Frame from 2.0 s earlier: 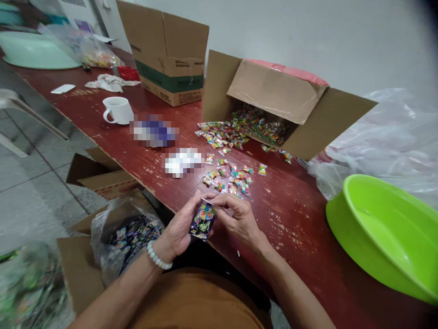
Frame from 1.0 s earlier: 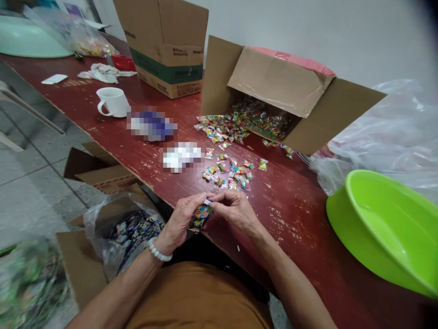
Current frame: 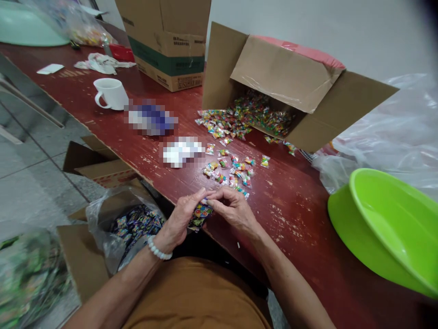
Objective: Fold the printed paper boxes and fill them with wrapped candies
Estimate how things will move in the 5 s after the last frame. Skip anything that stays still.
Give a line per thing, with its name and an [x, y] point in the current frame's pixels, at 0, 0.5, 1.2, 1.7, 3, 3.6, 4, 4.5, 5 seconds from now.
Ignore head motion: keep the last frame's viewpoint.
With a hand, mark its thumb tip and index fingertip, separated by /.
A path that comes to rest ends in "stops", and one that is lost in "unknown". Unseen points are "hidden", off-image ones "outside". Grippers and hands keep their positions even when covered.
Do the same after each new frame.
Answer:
purple printed paper box: [200, 215] [189, 209] hidden hidden hidden hidden hidden hidden hidden
purple printed paper box: [183, 151] [183, 151] [183, 151] [182, 150] [205, 190] [202, 209] [200, 214] stops
left hand: [206, 191]/[214, 192] [193, 188]/[198, 187] [141, 186]/[138, 172] [174, 162]/[172, 150] [208, 194]/[204, 186] [205, 198]/[208, 193] [204, 191]/[211, 191] [202, 188]/[215, 212] [204, 187]/[214, 213]
right hand: [207, 201]/[207, 204] [185, 225]/[192, 191] [188, 149]/[202, 150] [188, 151]/[201, 151] [209, 181]/[211, 180] [212, 191]/[215, 187] [210, 194]/[207, 194] [209, 189]/[211, 195] [204, 191]/[207, 195]

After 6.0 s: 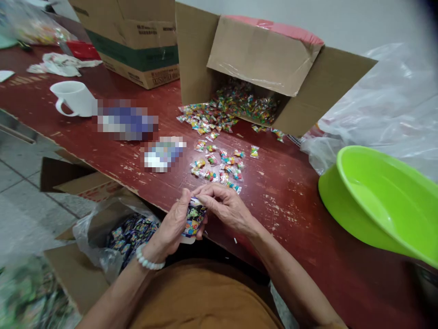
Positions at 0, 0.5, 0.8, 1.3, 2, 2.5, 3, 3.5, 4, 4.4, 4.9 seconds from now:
purple printed paper box: [193, 220] [195, 218] [197, 220] [195, 214] [197, 222] [196, 221] [198, 220] [182, 204] [194, 207] [203, 224] [203, 223]
colorful wrapped candy: hidden hidden hidden [235, 188] [235, 188] [235, 188] [235, 188] [233, 188] [216, 201] hidden hidden
left hand: [191, 191]/[207, 216] [191, 190]/[207, 189] [193, 192]/[208, 190] [192, 188]/[207, 186] [196, 190]/[211, 211] [195, 194]/[209, 192] [196, 193]/[201, 189] [190, 197]/[182, 184] [187, 207]/[180, 196] [208, 234]/[214, 215] [208, 203]/[213, 204]
right hand: [199, 200]/[200, 207] [204, 202]/[206, 202] [205, 200]/[212, 203] [202, 203]/[200, 196] [205, 205]/[195, 199] [204, 201]/[204, 209] [194, 221]/[200, 191] [230, 190]/[234, 186] [218, 200]/[215, 199] [212, 202]/[208, 202] [208, 206]/[206, 198]

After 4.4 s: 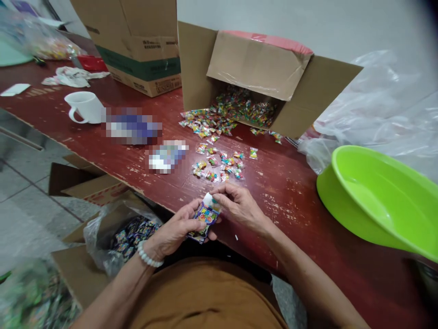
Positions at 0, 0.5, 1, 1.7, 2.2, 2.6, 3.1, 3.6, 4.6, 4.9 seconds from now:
purple printed paper box: [205, 218] [205, 217] [204, 218] [199, 222] [196, 219] [196, 219] [193, 224] hidden hidden hidden
purple printed paper box: [168, 155] [168, 155] [168, 155] [168, 155] [168, 155] [168, 155] [168, 155] [168, 155] [170, 176] [184, 210]
left hand: [210, 227]/[216, 210] [209, 198]/[214, 200] [208, 199]/[215, 199] [202, 195]/[213, 194] [195, 190]/[209, 189] [198, 193]/[210, 191] [189, 202]/[205, 199] [127, 213]/[116, 201] [160, 168]/[161, 164] [184, 213]/[203, 210]
right hand: [213, 198]/[209, 198] [209, 200]/[207, 195] [210, 197]/[209, 199] [206, 200]/[202, 202] [204, 203]/[202, 205] [201, 207]/[200, 208] [194, 233]/[187, 202] [189, 218]/[187, 194] [179, 154]/[182, 158] [190, 181]/[191, 183]

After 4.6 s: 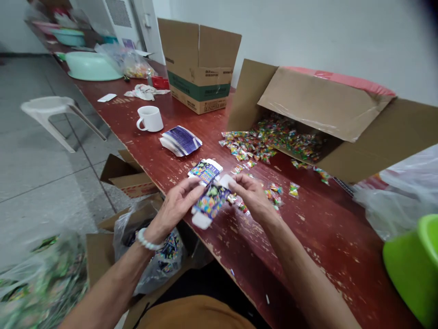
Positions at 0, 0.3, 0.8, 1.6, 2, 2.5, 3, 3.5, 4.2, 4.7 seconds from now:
purple printed paper box: [211, 200] [228, 253] [232, 239] [235, 262] [230, 261] [232, 260] [225, 284] [190, 314] [223, 267] [227, 267]
colorful wrapped candy: hidden hidden hidden hidden hidden hidden [255, 215] [264, 222] hidden hidden
left hand: [206, 192]/[204, 184] [233, 263]/[245, 256] [248, 250]/[243, 244] [241, 242]/[237, 235] [235, 228]/[244, 227] [236, 227]/[243, 224] [234, 253]/[234, 242] [191, 318]/[201, 290] [224, 278]/[230, 262] [230, 242]/[238, 250]
right hand: [227, 181]/[226, 184] [239, 220]/[236, 218] [242, 233]/[239, 233] [247, 241]/[247, 233] [243, 240]/[242, 247] [243, 239]/[242, 243] [253, 222]/[250, 207] [265, 224]/[262, 218] [233, 256]/[235, 241] [241, 258]/[237, 237]

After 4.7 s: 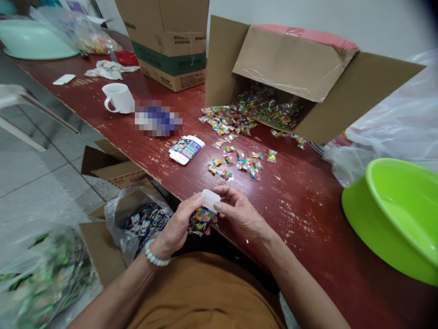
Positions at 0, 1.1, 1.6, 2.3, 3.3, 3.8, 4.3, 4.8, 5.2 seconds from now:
purple printed paper box: [203, 216] [189, 212] hidden hidden hidden hidden hidden hidden hidden
purple printed paper box: [187, 148] [187, 148] [187, 148] [208, 190] [213, 190] [214, 193] [216, 199] [214, 209] [209, 209]
left hand: [204, 197]/[214, 205] [190, 193]/[199, 188] [175, 160]/[164, 151] [203, 189]/[198, 187] [219, 198]/[212, 181] unknown
right hand: [213, 206]/[213, 194] [201, 213]/[200, 199] [218, 193]/[218, 188] [219, 176]/[221, 170] [221, 187]/[222, 185] [224, 187]/[228, 177] [224, 188]/[223, 182] [222, 190]/[221, 190] [220, 192]/[218, 198]

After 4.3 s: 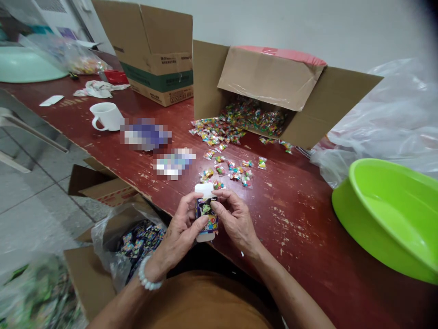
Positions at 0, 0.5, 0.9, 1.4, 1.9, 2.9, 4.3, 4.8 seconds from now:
purple printed paper box: [206, 215] [205, 226] [200, 226] [202, 224] [193, 208] [203, 221] [184, 228] hidden
colorful wrapped candy: hidden hidden [218, 185] [218, 185] [220, 183] [209, 204] hidden hidden
right hand: [214, 203]/[213, 196] [212, 204]/[212, 204] [210, 207]/[209, 213] [209, 206]/[208, 211] [218, 185]/[220, 180] [209, 203]/[207, 204] [192, 226]/[191, 211] [208, 218]/[209, 207]

